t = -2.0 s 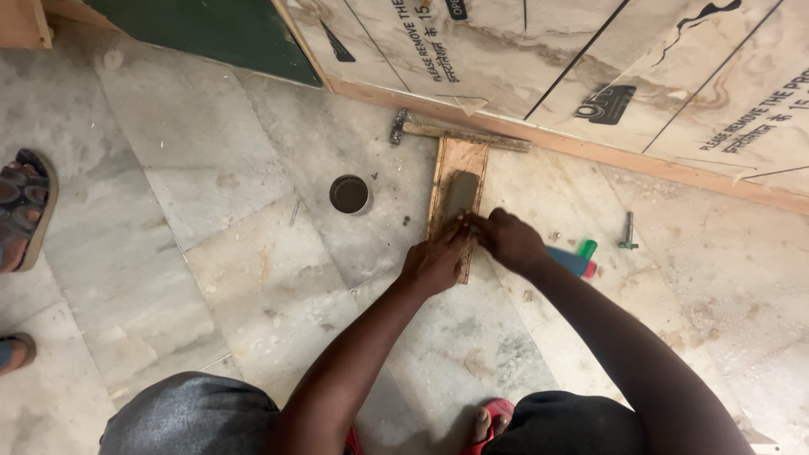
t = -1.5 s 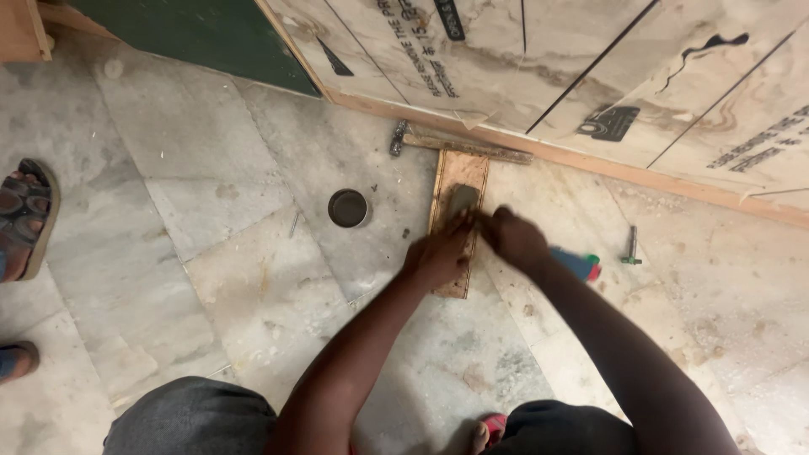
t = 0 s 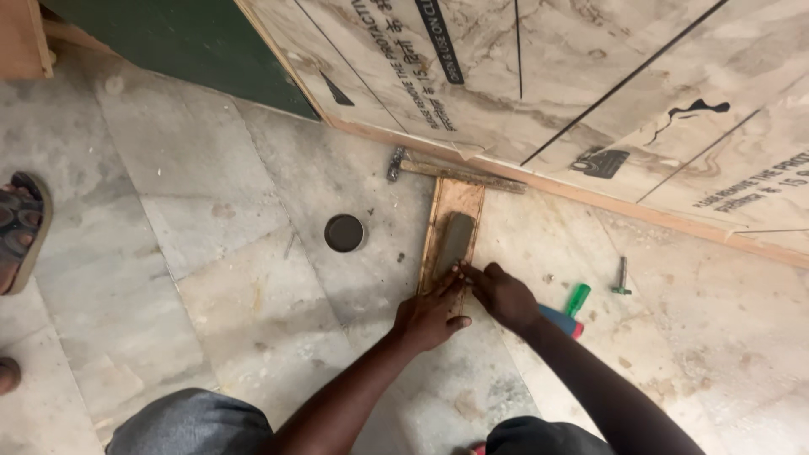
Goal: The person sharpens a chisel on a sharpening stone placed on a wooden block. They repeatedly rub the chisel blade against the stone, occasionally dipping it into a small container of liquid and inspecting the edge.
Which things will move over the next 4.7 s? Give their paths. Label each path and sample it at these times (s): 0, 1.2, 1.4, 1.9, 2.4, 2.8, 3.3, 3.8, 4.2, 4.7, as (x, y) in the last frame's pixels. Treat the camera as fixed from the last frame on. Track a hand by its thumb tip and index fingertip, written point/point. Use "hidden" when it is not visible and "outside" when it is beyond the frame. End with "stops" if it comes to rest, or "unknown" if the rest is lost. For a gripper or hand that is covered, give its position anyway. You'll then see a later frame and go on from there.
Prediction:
chisel with blue and red handle: (518, 301) (531, 260) (515, 312) (516, 303) (519, 298) (514, 309) (520, 305) (520, 292) (519, 307) (518, 305)
left hand: (469, 321)/(463, 273) (477, 275)/(471, 239) (468, 324)/(462, 276) (472, 319)/(466, 271) (464, 315)/(464, 271) (465, 323)/(462, 273) (472, 321)/(469, 273) (470, 311)/(465, 270) (470, 321)/(466, 273) (468, 320)/(466, 276)
right hand: (473, 285)/(465, 261) (481, 252)/(477, 229) (470, 293)/(464, 270) (474, 283)/(467, 259) (472, 288)/(466, 265) (471, 291)/(464, 267) (475, 290)/(468, 267) (474, 280)/(466, 257) (472, 290)/(466, 265) (474, 288)/(467, 266)

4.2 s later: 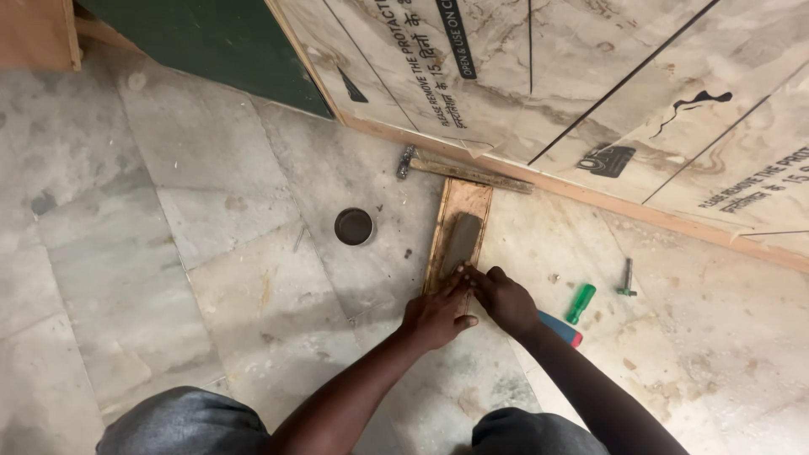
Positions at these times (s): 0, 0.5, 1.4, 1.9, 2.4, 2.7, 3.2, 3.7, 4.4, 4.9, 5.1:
chisel with blue and red handle: (521, 305) (520, 302) (520, 299) (517, 299) (526, 308) (531, 291) (534, 286) (538, 276) (528, 320) (529, 314) (538, 271)
left hand: (472, 318)/(468, 270) (470, 317)/(469, 273) (474, 315)/(469, 272) (468, 332)/(471, 283) (464, 322)/(471, 274) (474, 301)/(478, 253) (475, 297)/(479, 250) (468, 286)/(479, 243) (465, 327)/(474, 273) (463, 328)/(471, 275) (479, 282)/(484, 237)
right hand: (475, 288)/(468, 262) (476, 286)/(470, 263) (473, 286)/(469, 262) (489, 275)/(483, 260) (480, 287)/(479, 266) (485, 260)/(481, 246) (487, 260)/(484, 245) (489, 250)/(487, 238) (482, 286)/(476, 269) (478, 287)/(474, 268) (488, 246)/(488, 229)

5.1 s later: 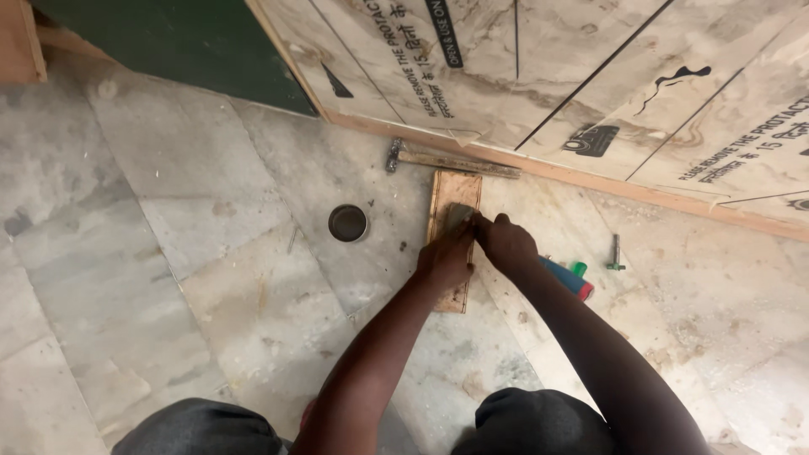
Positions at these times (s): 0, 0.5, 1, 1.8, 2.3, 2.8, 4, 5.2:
chisel with blue and red handle: (527, 254) (523, 254) (521, 253) (524, 261) (526, 260) (528, 250) (516, 291) (524, 282)
left hand: (470, 268)/(473, 223) (463, 269)/(466, 232) (461, 266)/(462, 227) (463, 285)/(466, 239) (468, 277)/(467, 233) (471, 270)/(465, 224) (463, 303)/(466, 275) (465, 308)/(471, 255)
right hand: (478, 232)/(477, 216) (472, 234)/(471, 221) (472, 231)/(469, 219) (475, 247)/(469, 235) (473, 238)/(471, 226) (475, 232)/(473, 217) (483, 265)/(476, 258) (483, 274)/(473, 252)

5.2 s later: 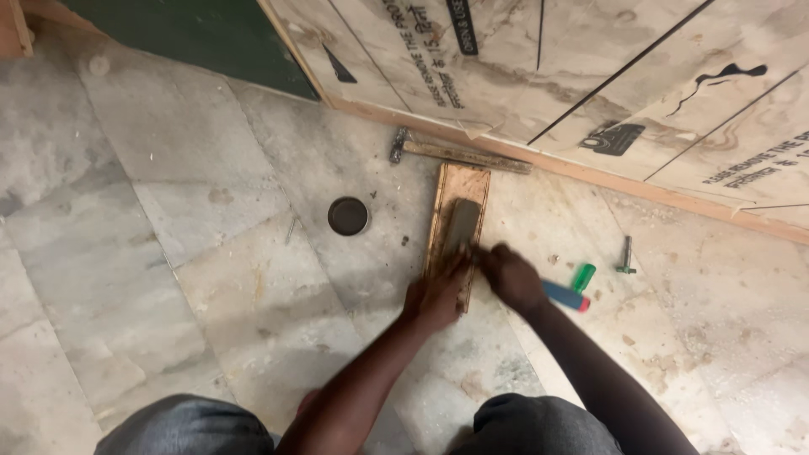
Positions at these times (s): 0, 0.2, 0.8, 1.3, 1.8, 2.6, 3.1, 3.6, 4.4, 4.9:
chisel with blue and red handle: (525, 277) (535, 243) (529, 259) (528, 257) (522, 262) (533, 226) (535, 231) (535, 237) (533, 251) (533, 239)
left hand: (463, 302)/(471, 248) (475, 269)/(477, 222) (466, 285)/(471, 236) (466, 283)/(469, 236) (462, 293)/(466, 240) (482, 255)/(475, 210) (483, 257)/(476, 210) (477, 264)/(474, 220) (480, 281)/(473, 231) (482, 265)/(474, 225)
right hand: (482, 267)/(472, 244) (487, 236)/(482, 213) (480, 248)/(475, 225) (479, 245)/(475, 225) (479, 254)/(471, 230) (486, 220)/(480, 197) (486, 222)/(480, 198) (484, 230)/(480, 208) (483, 244)/(476, 220) (485, 232)/(478, 209)

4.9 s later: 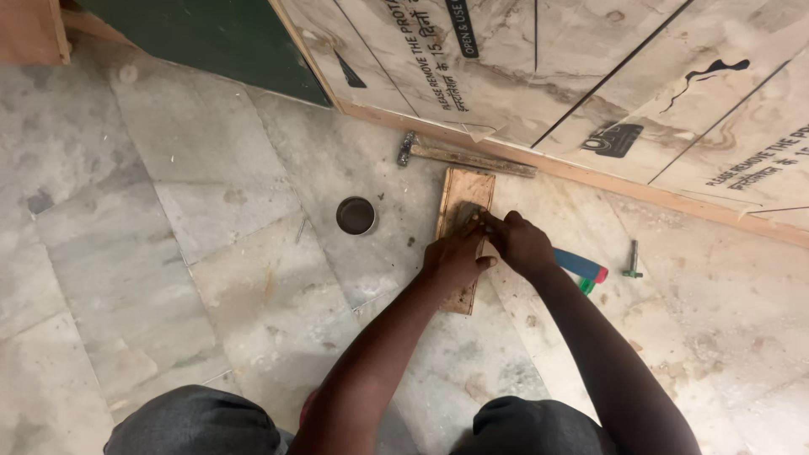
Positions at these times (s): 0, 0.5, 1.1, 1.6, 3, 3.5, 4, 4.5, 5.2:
chisel with blue and red handle: (538, 245) (534, 245) (525, 310) (529, 285) (537, 301) (535, 303) (537, 298) (539, 287) (538, 257)
left hand: (487, 270)/(480, 230) (487, 265)/(481, 222) (467, 322)/(466, 298) (475, 305)/(473, 258) (467, 315)/(476, 264) (466, 328)/(473, 272) (465, 323)/(472, 265) (468, 308)/(477, 255) (467, 274)/(479, 226)
right hand: (490, 237)/(485, 214) (488, 233)/(483, 208) (496, 276)/(488, 267) (483, 267)/(476, 244) (488, 274)/(481, 257) (488, 282)/(477, 263) (485, 274)/(477, 257) (489, 266)/(480, 243) (487, 238)/(483, 220)

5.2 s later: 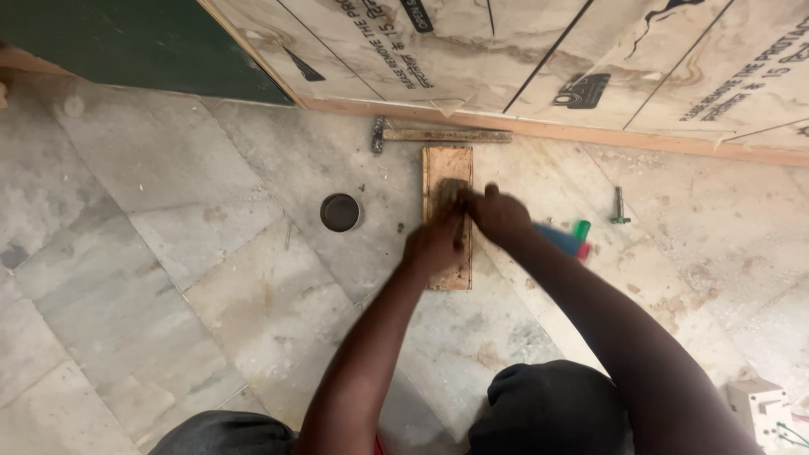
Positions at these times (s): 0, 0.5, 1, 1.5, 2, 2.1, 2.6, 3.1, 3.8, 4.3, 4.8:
chisel with blue and red handle: (522, 224) (523, 235) (530, 245) (535, 185) (529, 251) (524, 253) (528, 250) (526, 256) (532, 202) (529, 205) (531, 210)
left hand: (456, 251)/(460, 203) (462, 255)/(462, 207) (465, 265)/(470, 220) (463, 205)/(457, 162) (451, 272)/(449, 239) (459, 278)/(462, 240) (460, 276)/(467, 235) (462, 293)/(465, 250) (469, 233)/(470, 190) (470, 240)/(468, 197) (475, 239)/(470, 194)
right hand: (470, 212)/(464, 195) (469, 215)/(463, 200) (477, 228)/(465, 211) (482, 163)/(480, 139) (491, 233)/(483, 217) (481, 236)/(473, 218) (478, 246)/(469, 223) (477, 257)/(465, 232) (482, 203)/(471, 180) stops

